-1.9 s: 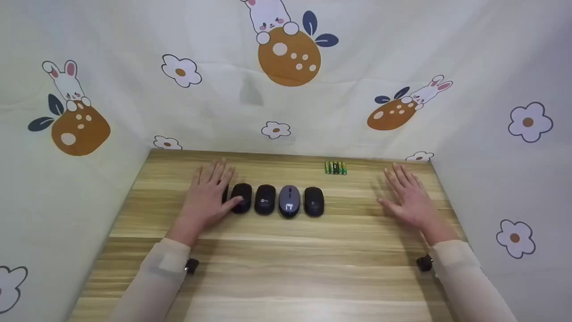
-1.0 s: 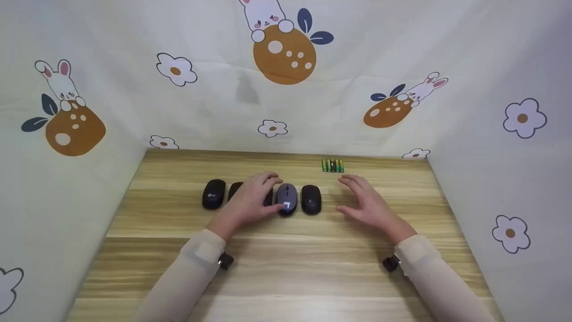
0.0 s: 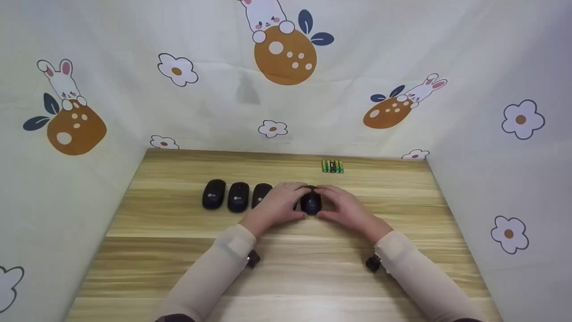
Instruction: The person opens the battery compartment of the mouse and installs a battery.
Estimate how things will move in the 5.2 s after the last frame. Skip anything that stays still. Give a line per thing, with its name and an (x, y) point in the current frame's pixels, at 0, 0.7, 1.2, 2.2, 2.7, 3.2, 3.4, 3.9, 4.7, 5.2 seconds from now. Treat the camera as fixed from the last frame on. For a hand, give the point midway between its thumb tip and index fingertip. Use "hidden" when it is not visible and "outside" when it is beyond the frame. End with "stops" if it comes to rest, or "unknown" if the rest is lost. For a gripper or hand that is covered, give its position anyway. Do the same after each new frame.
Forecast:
left hand: (306, 205) (306, 204) (307, 200) (308, 193) (309, 190) (309, 187) (309, 188) (308, 193) stops
right hand: (313, 204) (311, 205) (312, 202) (314, 193) (314, 189) (314, 189) (314, 190) (314, 192) stops

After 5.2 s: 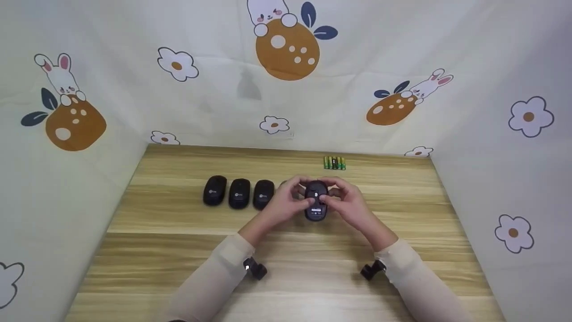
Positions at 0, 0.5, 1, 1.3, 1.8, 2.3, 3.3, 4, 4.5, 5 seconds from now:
black battery cover: (317, 186) (319, 186) (322, 182) (326, 176) (335, 176) (344, 174) (345, 178) (344, 182) stops
right hand: (317, 192) (317, 190) (321, 184) (324, 180) (332, 178) (342, 177) (342, 181) (340, 184) (340, 186) (344, 180)

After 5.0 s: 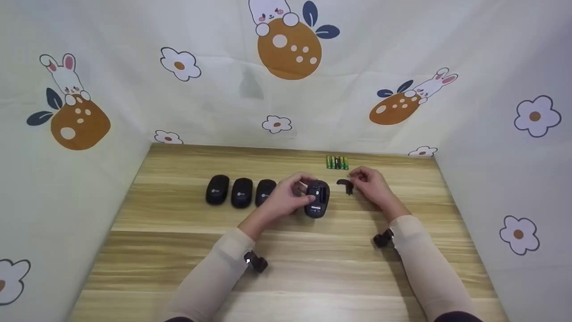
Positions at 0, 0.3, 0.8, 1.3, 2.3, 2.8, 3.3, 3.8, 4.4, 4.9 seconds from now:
green and gold battery: (346, 163) (346, 163) (346, 163) (346, 163) (350, 162) (348, 164) (341, 169) (333, 174) (331, 177) (324, 185)
right hand: (347, 180) (347, 172) (343, 164) (342, 165) (346, 165) (346, 165) (339, 168) (332, 172) (330, 174) (322, 183)

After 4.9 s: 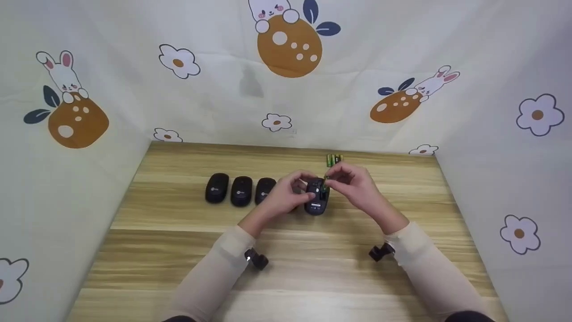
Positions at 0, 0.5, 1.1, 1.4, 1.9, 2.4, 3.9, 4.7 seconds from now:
black wireless mouse: (316, 197) (317, 196) (318, 193) (319, 193) (320, 195) (320, 195) (327, 185) (328, 185)
left hand: (312, 189) (312, 188) (313, 186) (313, 187) (316, 189) (316, 188) (322, 187) (324, 187)

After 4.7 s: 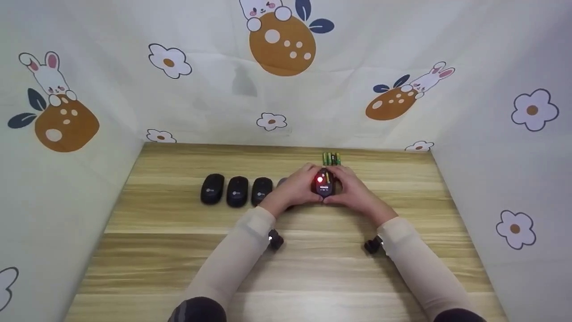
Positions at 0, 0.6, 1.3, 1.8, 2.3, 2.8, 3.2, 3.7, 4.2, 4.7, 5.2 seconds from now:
left hand: (320, 186) (321, 189) (322, 188) (319, 185) (302, 186) (288, 193) (284, 196) (283, 197) (283, 199) (284, 200) (287, 198)
right hand: (320, 186) (320, 188) (321, 190) (321, 186) (313, 188) (297, 195) (286, 198) (284, 199) (284, 200) (286, 200) (290, 199)

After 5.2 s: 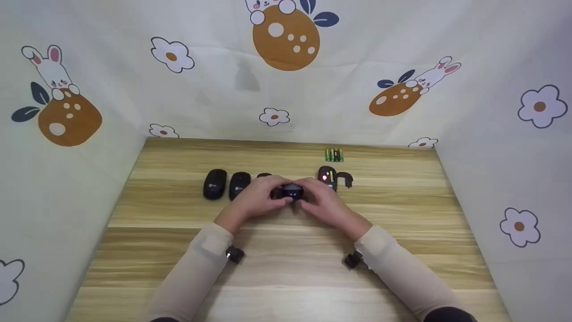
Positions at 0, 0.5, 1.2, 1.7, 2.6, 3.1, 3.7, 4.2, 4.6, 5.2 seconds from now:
gray wireless mouse: (292, 191) (293, 189) (295, 188) (296, 192) (299, 199) (301, 200) (304, 201) stops
black battery cover: hidden hidden hidden (298, 182) (300, 185) (303, 185) (306, 186) (307, 185) (309, 183) (313, 177)
left hand: (290, 194) (289, 193) (292, 189) (293, 187) (295, 190) (297, 191) (299, 192) stops
right hand: (292, 195) (292, 192) (296, 189) (297, 187) (299, 189) (300, 191) (302, 192) (303, 190) (306, 187) (310, 180)

